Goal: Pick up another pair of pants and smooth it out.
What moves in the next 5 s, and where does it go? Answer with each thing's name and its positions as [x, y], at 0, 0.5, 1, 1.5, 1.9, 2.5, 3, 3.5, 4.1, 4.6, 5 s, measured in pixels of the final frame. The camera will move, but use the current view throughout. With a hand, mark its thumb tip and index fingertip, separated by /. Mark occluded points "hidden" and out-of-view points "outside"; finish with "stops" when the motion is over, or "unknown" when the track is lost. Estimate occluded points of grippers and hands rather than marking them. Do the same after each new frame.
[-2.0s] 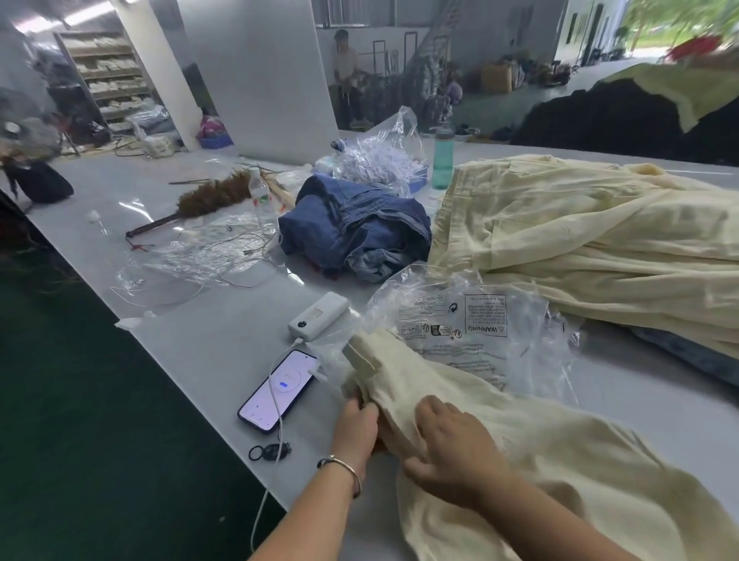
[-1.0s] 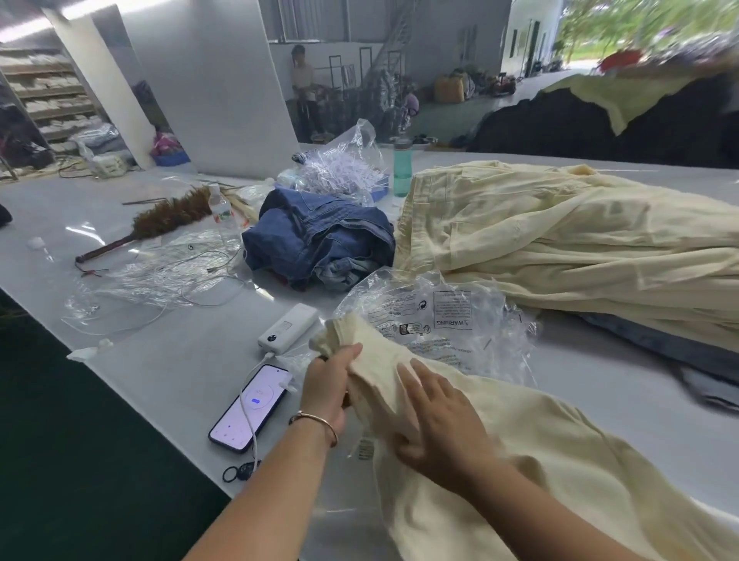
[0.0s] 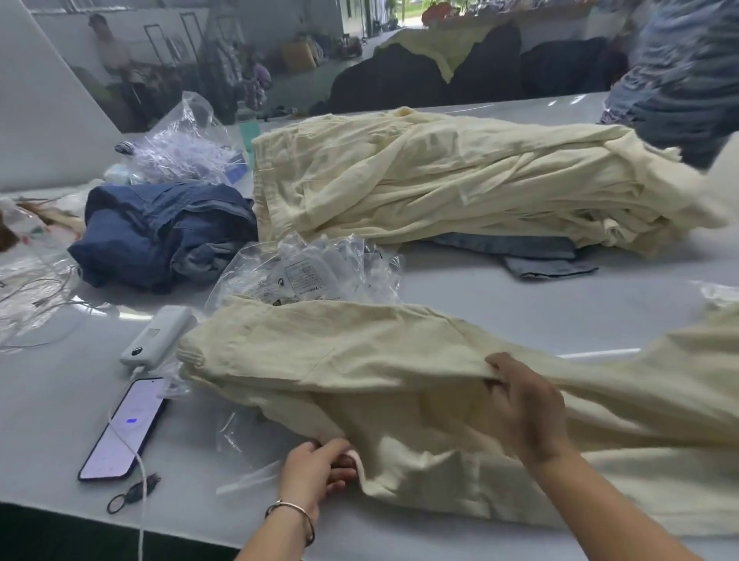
cream pants: [468, 411] [523, 423] [567, 440] [577, 430] [561, 425] [601, 433] [543, 432] [560, 433] [540, 415] [522, 343] [524, 351]
left hand: [349, 442]/[343, 448] [335, 432]/[364, 448] [484, 475]/[478, 454] [630, 478]/[595, 452] [617, 390]/[646, 403] outside [653, 520]/[661, 558] [389, 458]/[384, 474] [373, 462]/[367, 469] [418, 425]/[422, 434] [512, 428]/[505, 437]
right hand: [498, 389]/[492, 372] [515, 471]/[498, 455] [597, 382]/[599, 390] [697, 398]/[702, 380] outside outside [704, 339]/[700, 327] [586, 390]/[581, 374] [581, 343]/[589, 348] [580, 312]/[579, 286] [723, 450]/[694, 404]

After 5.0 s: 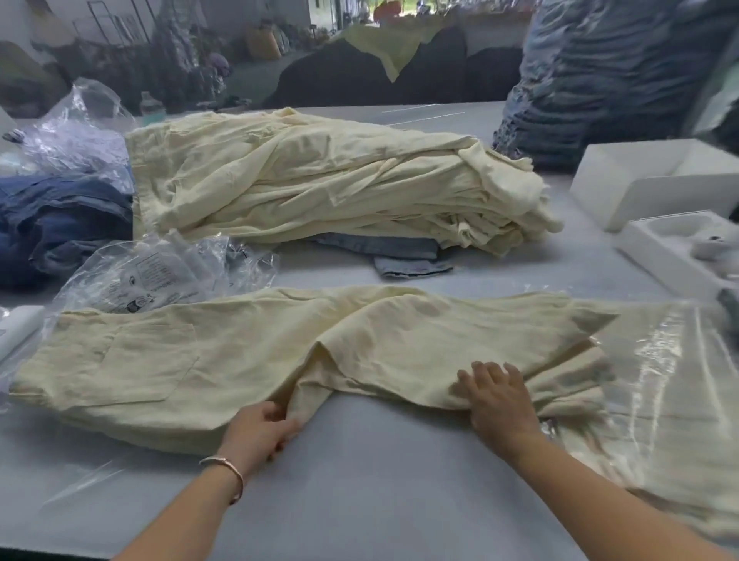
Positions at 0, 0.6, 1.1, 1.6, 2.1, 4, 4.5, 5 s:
cream pants: [329, 347] [349, 333] [375, 334] [371, 344] [377, 340] [339, 378] [362, 369] [367, 360]
left hand: [303, 419]/[288, 428] [517, 367]/[517, 365] [516, 352]/[501, 360] [482, 326]/[481, 314] [564, 332]/[553, 327] [414, 345]/[391, 359] [343, 209]/[343, 220] [587, 358]/[595, 360]
right hand: [491, 430]/[476, 391] [593, 385]/[602, 392] [608, 395]/[602, 360] [598, 410]/[600, 365] [610, 413]/[614, 394] [636, 384]/[618, 346] [598, 339]/[601, 336] [598, 358]/[601, 351]

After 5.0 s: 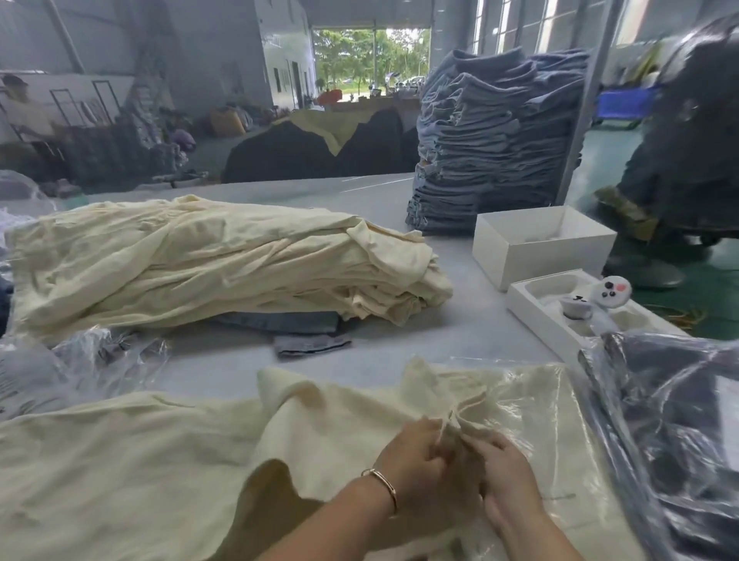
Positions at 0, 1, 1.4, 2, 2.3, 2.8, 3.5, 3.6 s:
cream pants: [196, 474] [295, 451] [323, 441] [405, 432] [409, 453] [305, 454] [292, 495] [287, 498]
left hand: [435, 445]/[448, 444] [496, 462]/[457, 462] [497, 417]/[477, 419] [497, 255]/[496, 264] [534, 328]/[528, 332] [387, 493]/[390, 467] [380, 508]/[387, 485] [361, 493]/[371, 497]
right hand: [455, 440]/[458, 432] [516, 471]/[511, 432] [505, 473]/[525, 476] [578, 417]/[603, 427] [627, 399]/[642, 401] [638, 413]/[635, 380] [675, 405]/[687, 412] [686, 405]/[688, 409]

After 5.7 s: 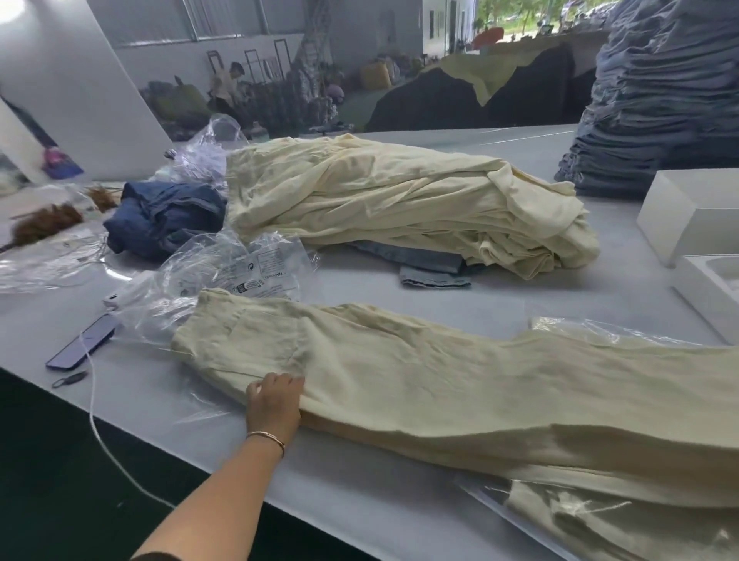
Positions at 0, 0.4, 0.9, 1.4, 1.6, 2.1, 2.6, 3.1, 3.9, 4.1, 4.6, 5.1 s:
cream pants: hidden hidden hidden [379, 380] [375, 378] [393, 380] [383, 380] [349, 373] [323, 363] [314, 362] [316, 369] [285, 358]

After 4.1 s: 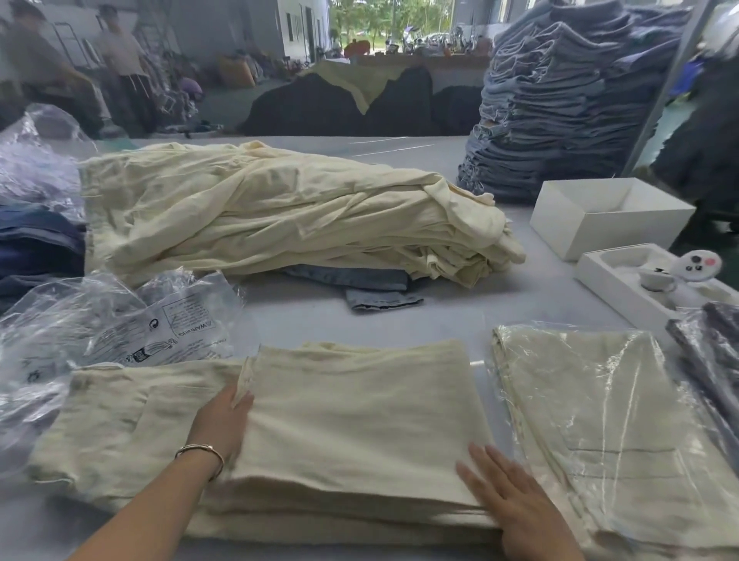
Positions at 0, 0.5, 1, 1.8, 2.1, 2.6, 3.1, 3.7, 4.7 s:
cream pants: [294, 440] [293, 445] [245, 442] [333, 429] [360, 409] [400, 401] [330, 431] [315, 430] [311, 435]
left hand: [251, 392]/[251, 386] [252, 402]/[244, 407] [185, 409]/[170, 399] [380, 281]/[389, 285] [522, 257]/[539, 272] [575, 279]/[597, 291] [316, 388]/[310, 405] [289, 394]/[281, 407] [270, 425]/[279, 414]
right hand: [517, 507]/[462, 454] [459, 430]/[474, 413] [413, 406]/[404, 375] [397, 382]/[406, 349] [578, 355]/[596, 311] [677, 364]/[685, 330] [371, 509]/[355, 491] [413, 445]/[426, 401] [405, 426]/[423, 380]

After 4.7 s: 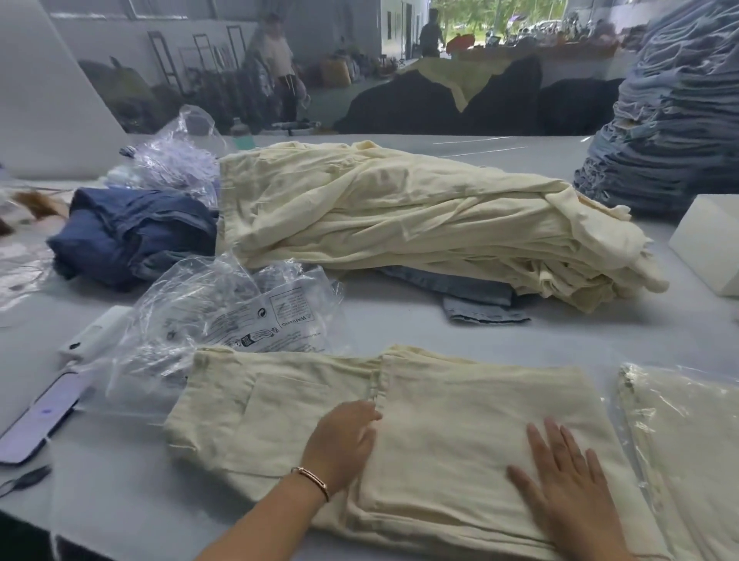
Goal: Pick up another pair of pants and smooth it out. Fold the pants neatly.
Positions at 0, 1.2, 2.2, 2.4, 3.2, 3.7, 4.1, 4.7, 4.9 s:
cream pants: [410, 445] [407, 449] [521, 450] [513, 452] [529, 472] [530, 494] [510, 475] [454, 397] [407, 480]
clear printed plastic bag: [219, 330] [219, 330] [219, 330] [219, 330] [219, 330] [219, 330] [242, 361] [223, 348] [216, 338]
left hand: [373, 427]/[380, 416] [264, 380]/[265, 361] [451, 439]/[415, 388] [456, 454]/[424, 400] [451, 503]/[446, 447] [431, 497]/[434, 463] [309, 492]/[308, 476] [310, 406]/[306, 415] [298, 361]/[295, 365]
right hand: [512, 459]/[537, 413] [404, 443]/[416, 395] [600, 444]/[601, 394] [536, 462]/[555, 418] [507, 404]/[510, 388] outside/[528, 494] [545, 530]/[526, 464] [475, 437]/[475, 399] [431, 497]/[411, 456]

